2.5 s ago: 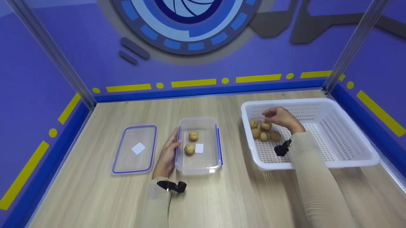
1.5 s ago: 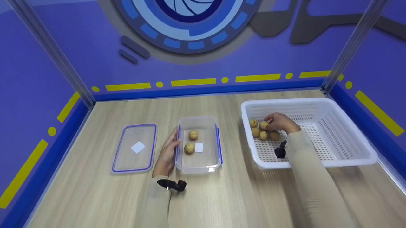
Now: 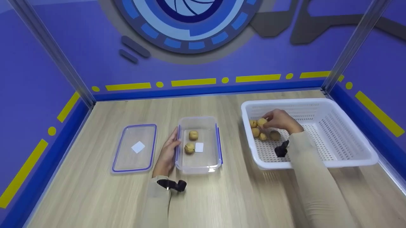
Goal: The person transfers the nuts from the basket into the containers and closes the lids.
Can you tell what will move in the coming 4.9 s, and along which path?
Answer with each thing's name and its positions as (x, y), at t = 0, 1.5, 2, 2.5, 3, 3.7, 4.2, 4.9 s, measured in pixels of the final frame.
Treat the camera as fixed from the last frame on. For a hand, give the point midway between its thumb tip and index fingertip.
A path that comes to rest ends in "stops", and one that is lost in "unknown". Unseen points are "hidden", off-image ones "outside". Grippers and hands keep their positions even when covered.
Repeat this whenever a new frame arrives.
tan walnut: (262, 122) (255, 112) (253, 110) (247, 108) (239, 108) (224, 111) (214, 115) (202, 121)
right hand: (264, 126) (257, 116) (255, 113) (249, 111) (241, 111) (226, 115) (216, 119) (205, 125)

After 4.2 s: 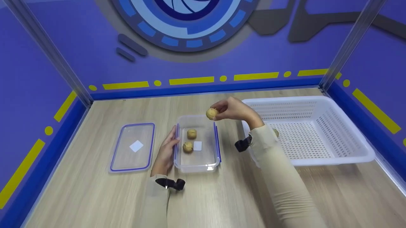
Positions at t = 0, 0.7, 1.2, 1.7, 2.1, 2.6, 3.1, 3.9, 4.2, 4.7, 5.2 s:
tan walnut: (212, 113) (200, 120) (195, 125) (193, 129) (192, 133) (191, 136) (192, 136) (193, 140) (194, 142) stops
right hand: (214, 117) (204, 123) (198, 128) (197, 132) (195, 135) (195, 138) (197, 138) (198, 142) stops

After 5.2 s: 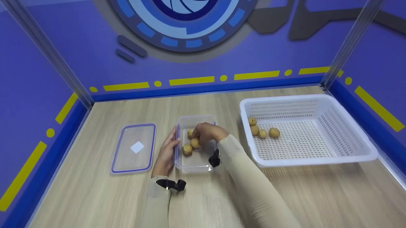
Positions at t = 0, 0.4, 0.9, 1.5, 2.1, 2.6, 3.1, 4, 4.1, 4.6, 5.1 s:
right hand: (199, 143) (199, 143) (198, 143) (198, 139) (201, 134) (206, 129) (215, 123) (239, 117) (241, 117) (251, 117) (256, 121)

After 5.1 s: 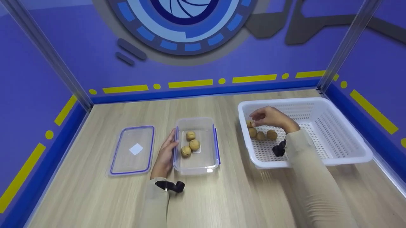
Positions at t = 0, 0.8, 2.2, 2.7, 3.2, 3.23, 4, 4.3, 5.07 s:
right hand: (254, 124) (255, 133) (254, 138) (254, 138) (254, 138) (254, 138) (255, 136) (255, 135) (257, 132)

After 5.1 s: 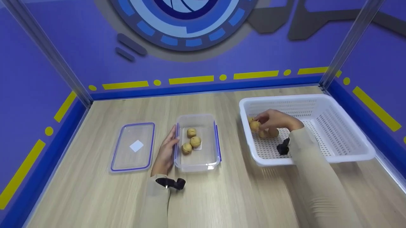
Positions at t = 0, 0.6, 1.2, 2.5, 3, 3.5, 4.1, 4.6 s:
tan walnut: (255, 125) (257, 120) (256, 114) (228, 113) (216, 116) (206, 121) (198, 128) (194, 130)
right hand: (258, 129) (259, 124) (258, 118) (231, 117) (219, 120) (209, 125) (202, 131) (198, 133)

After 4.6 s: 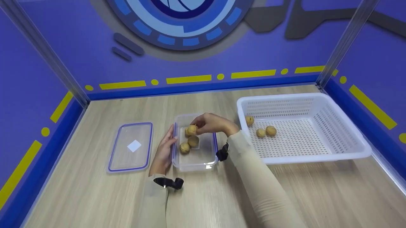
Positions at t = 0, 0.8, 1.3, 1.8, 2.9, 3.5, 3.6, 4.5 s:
tan walnut: (192, 130) (187, 132) (186, 135) (186, 135) (184, 140) stops
right hand: (196, 133) (190, 135) (189, 136) (190, 137) (191, 140) (193, 135) (194, 134) (209, 116)

